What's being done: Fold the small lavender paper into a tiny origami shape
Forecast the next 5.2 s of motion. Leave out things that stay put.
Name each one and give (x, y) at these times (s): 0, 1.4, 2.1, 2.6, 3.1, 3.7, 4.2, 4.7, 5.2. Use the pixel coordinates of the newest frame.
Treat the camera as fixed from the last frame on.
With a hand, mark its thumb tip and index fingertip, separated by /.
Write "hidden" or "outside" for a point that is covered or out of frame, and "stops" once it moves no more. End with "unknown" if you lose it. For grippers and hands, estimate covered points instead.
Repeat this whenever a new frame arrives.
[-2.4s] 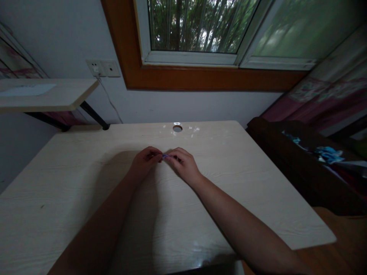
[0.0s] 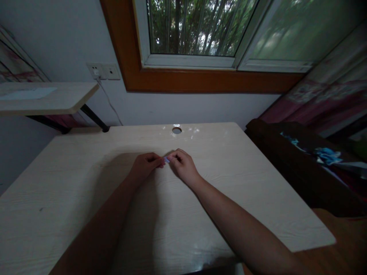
left hand: (164, 160)/(163, 163) (163, 159)/(163, 161) (163, 159)/(163, 160) (163, 158)/(162, 158) (163, 158)/(161, 159) (164, 160)/(163, 160) (162, 158)/(162, 156) (158, 156)/(159, 155) (156, 157)/(160, 152)

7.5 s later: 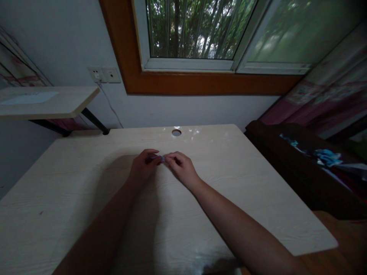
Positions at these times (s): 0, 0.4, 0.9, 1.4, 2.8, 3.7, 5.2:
left hand: (160, 158)/(157, 152) (161, 158)/(160, 159) (159, 157)/(160, 159) (159, 155)/(160, 158) (154, 152)/(158, 156) (163, 162)/(164, 165) (161, 157)/(160, 163)

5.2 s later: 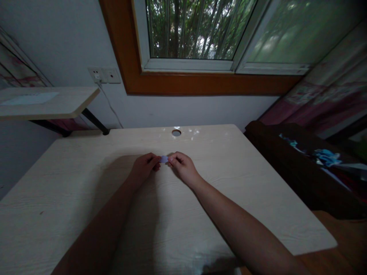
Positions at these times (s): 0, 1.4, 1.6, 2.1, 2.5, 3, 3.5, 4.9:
left hand: (160, 157)/(160, 164) (154, 153)/(156, 157) (163, 160)/(162, 162) (161, 159)/(161, 164) (154, 155)/(155, 158) (163, 163)/(164, 157) (163, 161)/(163, 160) (160, 160)/(160, 167)

